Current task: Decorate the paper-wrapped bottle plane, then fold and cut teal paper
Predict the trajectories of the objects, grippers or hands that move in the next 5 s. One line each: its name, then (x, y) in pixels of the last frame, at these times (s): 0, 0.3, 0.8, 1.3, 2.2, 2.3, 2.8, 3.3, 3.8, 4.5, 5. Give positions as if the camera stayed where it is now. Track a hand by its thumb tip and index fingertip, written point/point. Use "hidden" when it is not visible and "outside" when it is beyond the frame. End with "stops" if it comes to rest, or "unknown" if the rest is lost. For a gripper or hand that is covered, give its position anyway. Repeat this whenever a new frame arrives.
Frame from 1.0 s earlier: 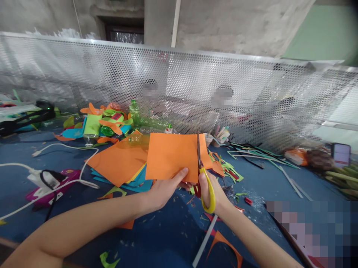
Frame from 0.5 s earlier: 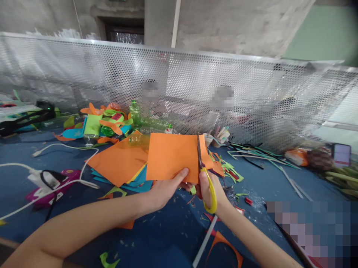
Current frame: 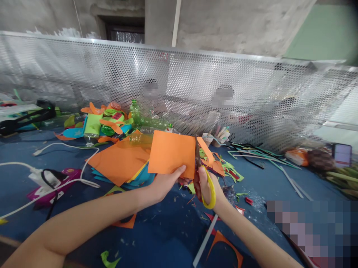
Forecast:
orange paper sheet: (172, 154) (173, 135) (159, 128) (155, 139) (156, 141) stops
yellow and red scissors: (204, 180) (202, 174) (202, 175) (212, 167) (213, 173) (214, 167) (214, 163) (204, 157) stops
orange paper strip: (205, 151) (203, 148) (198, 145) (195, 141) (173, 154) (176, 158) (188, 153) (193, 168) (192, 165) (214, 142) (190, 169)
green paper-wrapped bottle plane with orange wings: hidden (178, 152) (178, 152) (178, 152) (178, 152) (178, 152) (178, 152) (178, 152) (177, 151) (187, 153) (190, 182)
left hand: (186, 165)/(187, 165) (171, 149)/(171, 149) (155, 140)/(155, 142) (151, 141)/(150, 134) (178, 154)/(177, 159) (173, 150)/(177, 157) (179, 162)/(180, 153) (182, 172)/(184, 172) (168, 158)/(167, 153) (165, 157)/(168, 150) (165, 182)/(173, 170)
right hand: (197, 166)/(197, 184) (201, 159)/(198, 177) (202, 158)/(199, 180) (204, 160)/(208, 174) (213, 167)/(205, 185) (208, 162)/(207, 171) (212, 165)/(219, 165) (204, 164)/(202, 159) (203, 166)/(203, 167) (219, 153)/(219, 153) (201, 169)/(200, 169)

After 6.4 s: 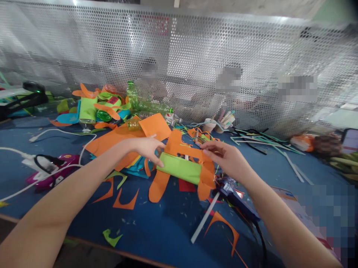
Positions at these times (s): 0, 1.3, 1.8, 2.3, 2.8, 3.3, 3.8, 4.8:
yellow and red scissors: (206, 141) (216, 152) (229, 146) (221, 159) (218, 162) (217, 153) (219, 155) (215, 157)
orange paper strip: (190, 152) (187, 142) (185, 136) (186, 121) (193, 133) (184, 134) (182, 135) (193, 142)
green paper-wrapped bottle plane with orange wings: (180, 168) (177, 156) stops
left hand: (164, 167)/(162, 157) (180, 144)/(179, 145) (177, 137)/(178, 138) (176, 128)/(177, 129) (185, 137)/(185, 139) (181, 136)/(181, 137) (174, 137)/(177, 135) (167, 142)/(166, 137)
right hand: (203, 152)/(200, 150) (215, 155)/(221, 152) (223, 143)/(220, 144) (207, 158)/(205, 151) (203, 157)/(205, 163) (204, 148)/(213, 163) (219, 151)/(221, 151) (207, 144)/(205, 144)

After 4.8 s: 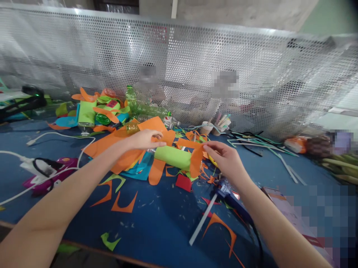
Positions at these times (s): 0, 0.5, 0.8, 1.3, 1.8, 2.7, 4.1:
orange paper strip: (190, 144) (189, 146) (177, 160) (185, 144) (188, 182) stops
green paper-wrapped bottle plane with orange wings: (174, 157) (178, 158) (178, 167) (177, 164) (171, 155) (174, 160) (167, 164)
dark blue glue gun: (230, 198) (230, 198) (230, 198) (230, 198) (230, 198) (239, 181) (183, 168)
left hand: (165, 144)/(164, 139) (165, 164)/(162, 146) (167, 176)/(163, 152) (167, 175)/(165, 150) (162, 165)/(155, 149) (165, 169)/(159, 152) (166, 172)/(160, 157)
right hand: (204, 147)/(202, 146) (205, 148)/(202, 146) (189, 157)/(187, 158) (196, 149)/(194, 148) (210, 174)/(206, 173) (224, 180)/(223, 182) (176, 170)/(182, 189)

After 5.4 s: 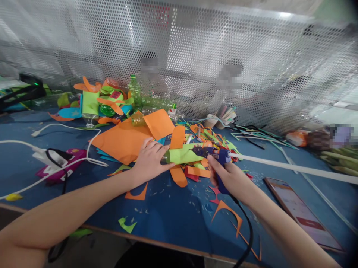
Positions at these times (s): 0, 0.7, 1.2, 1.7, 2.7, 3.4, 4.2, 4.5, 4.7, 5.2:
orange paper strip: (199, 172) (199, 172) (199, 172) (199, 172) (199, 172) (196, 172) (187, 154) (185, 152) stops
dark blue glue gun: (217, 157) (220, 157) (228, 168) (235, 177) (241, 182) stops

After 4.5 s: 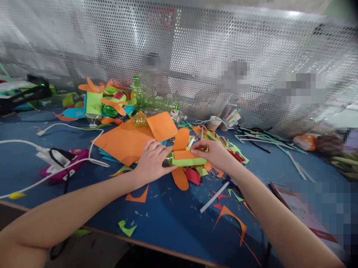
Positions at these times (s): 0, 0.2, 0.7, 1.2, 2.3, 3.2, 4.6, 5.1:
orange paper strip: (187, 155) (185, 154) (185, 154) (185, 155) (183, 154) (186, 149) (183, 145) (183, 145)
green paper-wrapped bottle plane with orange wings: (188, 159) (187, 160) (187, 159) (186, 160) (185, 159) (186, 155) (187, 152) (187, 151)
left hand: (177, 166)/(173, 150) (177, 166)/(173, 149) (175, 166)/(172, 150) (175, 165)/(175, 153) (175, 164)/(175, 153) (175, 162)/(175, 149) (173, 160)/(171, 150) (169, 157)/(169, 149)
right hand: (191, 150)/(191, 152) (190, 151)/(189, 152) (190, 151)/(189, 152) (189, 151)/(188, 152) (194, 157)/(185, 152) (199, 157)/(191, 150) (209, 148)/(203, 142) (213, 148)/(207, 143)

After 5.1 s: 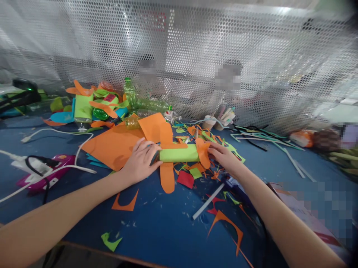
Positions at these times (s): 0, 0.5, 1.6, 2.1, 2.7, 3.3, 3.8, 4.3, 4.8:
left hand: (160, 160)/(160, 151) (161, 161)/(160, 152) (162, 163)/(166, 153) (162, 163)/(163, 156) (163, 164)/(165, 147) (160, 158)/(155, 141) (146, 139)/(145, 137) (144, 132)/(151, 143) (149, 150)/(149, 142)
right hand: (206, 149)/(201, 144) (205, 149)/(205, 147) (178, 170)/(173, 153) (182, 166)/(180, 152) (184, 166)/(182, 150) (185, 168)/(176, 153) (183, 167)/(177, 152) (182, 161)/(179, 146) (189, 156)/(181, 145)

